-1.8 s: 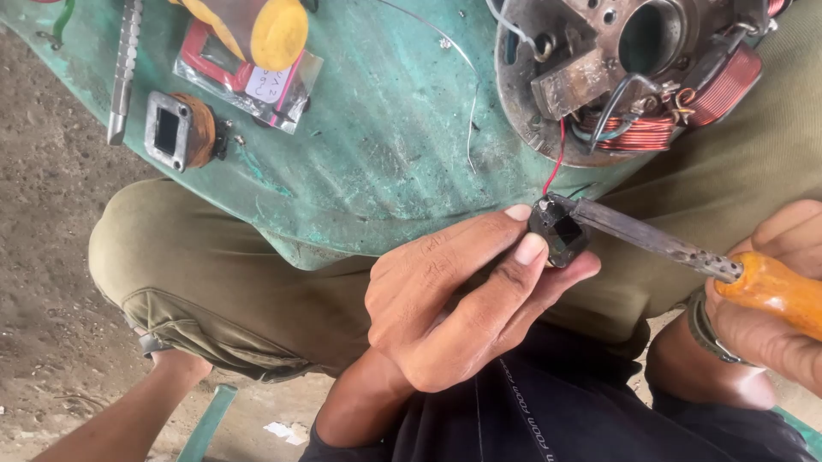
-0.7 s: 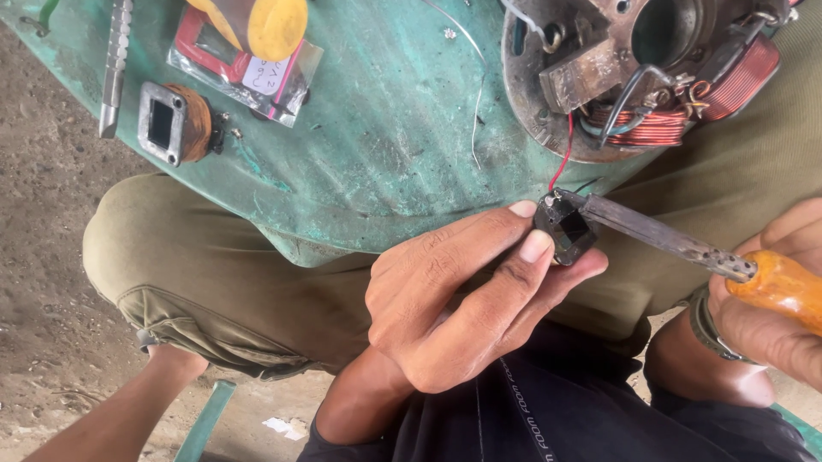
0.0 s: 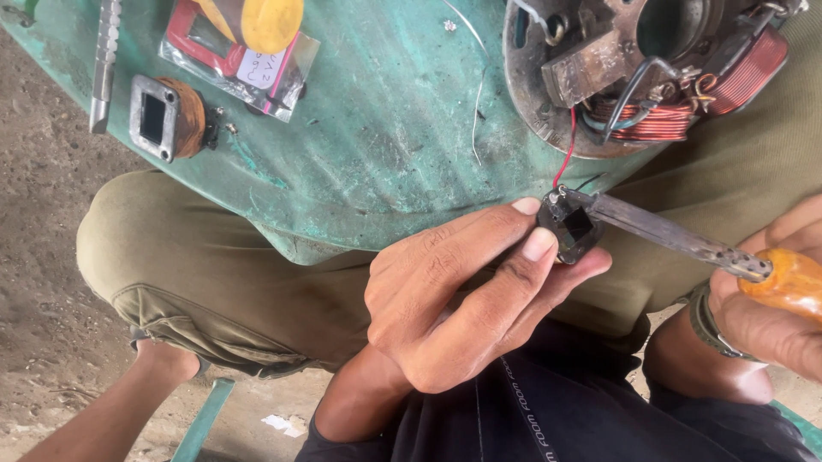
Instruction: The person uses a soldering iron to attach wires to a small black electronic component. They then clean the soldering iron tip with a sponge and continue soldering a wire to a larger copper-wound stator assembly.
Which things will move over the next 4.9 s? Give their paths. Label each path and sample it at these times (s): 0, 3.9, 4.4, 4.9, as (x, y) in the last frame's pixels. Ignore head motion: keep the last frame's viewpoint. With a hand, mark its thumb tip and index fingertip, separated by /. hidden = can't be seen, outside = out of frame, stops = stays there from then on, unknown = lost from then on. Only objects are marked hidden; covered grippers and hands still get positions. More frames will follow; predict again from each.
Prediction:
right hand: outside/(787, 274) outside/(801, 271) outside/(794, 270) outside/(816, 277)

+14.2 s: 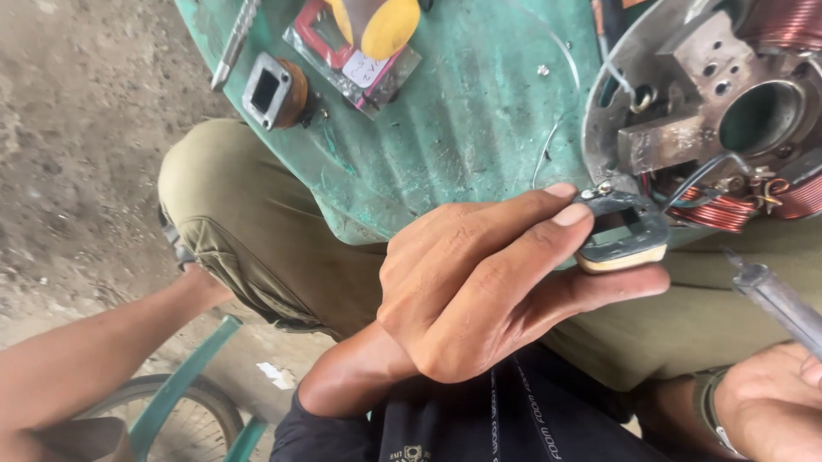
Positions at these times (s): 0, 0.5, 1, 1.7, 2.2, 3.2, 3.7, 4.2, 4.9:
small black coil bobbin with red wire: (622, 231) (610, 235) (616, 245) (610, 274) (582, 283) (596, 283) (594, 288) (588, 289) (581, 285)
soldering iron with orange handle: hidden outside outside outside outside (798, 361) (779, 361) (781, 360) (769, 355)
left hand: (664, 268)/(572, 218) (656, 266)/(554, 223) (659, 277)/(558, 237) (635, 296)/(563, 269) (594, 298)/(557, 250) (566, 264)/(602, 258) (566, 275)/(590, 254) (566, 276)/(586, 254) (549, 268)/(578, 255)

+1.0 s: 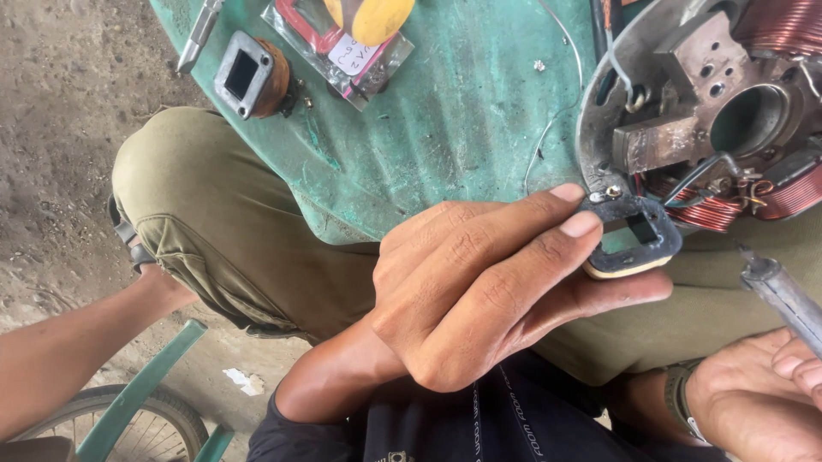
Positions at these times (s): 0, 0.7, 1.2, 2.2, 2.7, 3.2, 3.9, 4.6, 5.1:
small black coil bobbin with red wire: (631, 235) (620, 264) (591, 274) (601, 275) (601, 279) (595, 280) stops
soldering iron with orange handle: (796, 308) (808, 297) (799, 308) (764, 347) (747, 347) (749, 346) (738, 342) (751, 345) (747, 342)
left hand: (668, 267)/(576, 226) (639, 287)/(579, 260) (601, 289)/(566, 241) (568, 256)/(611, 248) (571, 267)/(599, 245) (571, 268)/(595, 245) (553, 260)/(586, 245) (548, 257)/(576, 247) (567, 268)/(579, 249)
right hand: outside/(800, 393) outside/(818, 382) outside/(807, 377) outside/(789, 400) outside/(792, 405) outside/(795, 405) outside/(794, 394) outside/(795, 389) outside/(798, 388)

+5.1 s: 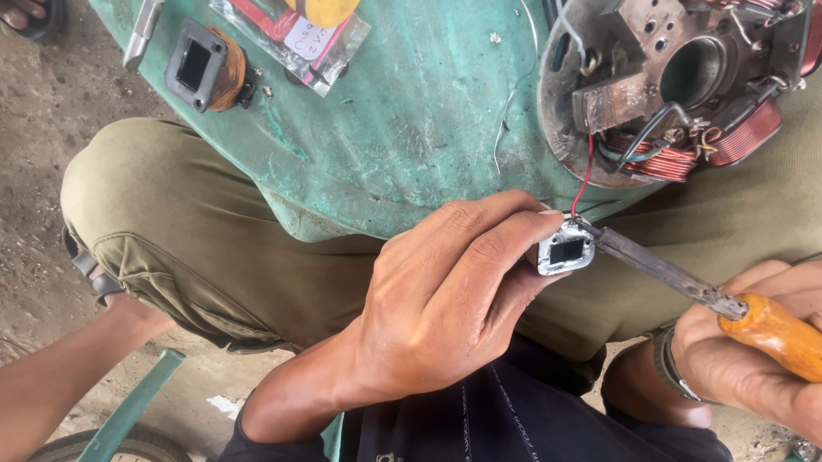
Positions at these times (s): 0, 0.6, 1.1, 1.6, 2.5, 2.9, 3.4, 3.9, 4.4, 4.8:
left hand: (542, 238)/(551, 218) (547, 243)/(547, 218) (564, 252)/(546, 217) (550, 246)/(542, 218) (567, 262)/(546, 228) (566, 260)/(549, 231) (574, 264)/(545, 231) (577, 263)/(546, 231) (570, 261)/(544, 233) (568, 256)/(546, 233)
right hand: outside/(764, 337) outside/(761, 335) outside/(781, 338) outside/(769, 339) outside/(774, 339) outside/(774, 338) outside/(796, 340) outside/(811, 358) outside/(797, 355) outside/(790, 352)

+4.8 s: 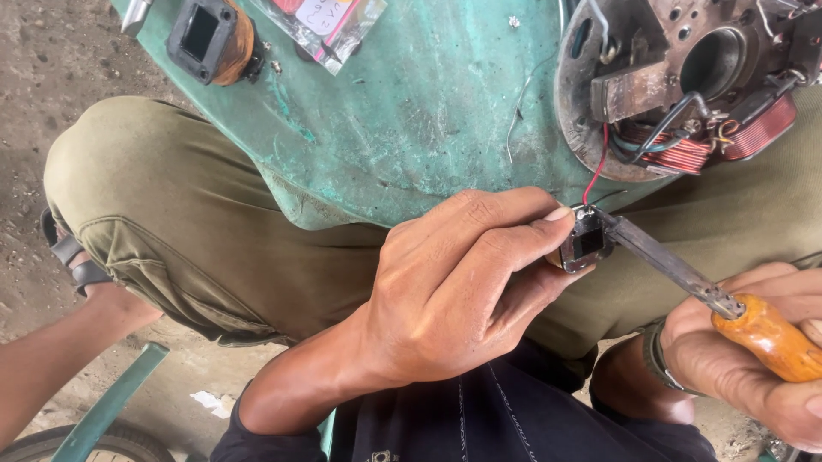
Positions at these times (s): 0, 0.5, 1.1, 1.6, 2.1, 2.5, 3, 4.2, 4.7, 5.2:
small black coil bobbin with red wire: (583, 240) (582, 241) (587, 242) (591, 244) stops
left hand: (579, 248)/(558, 225) (578, 247)/(558, 226) (589, 251)/(561, 230) (597, 254)/(563, 231) (599, 253)/(564, 230) (597, 253)/(564, 231) (597, 256)/(567, 234) (595, 246)/(570, 233) (595, 251)/(565, 235) (604, 260)/(562, 231)
right hand: outside/(778, 351) outside/(775, 349) outside/(783, 339) outside/(799, 323) outside/(802, 329) outside/(797, 333) outside/(808, 329) stops

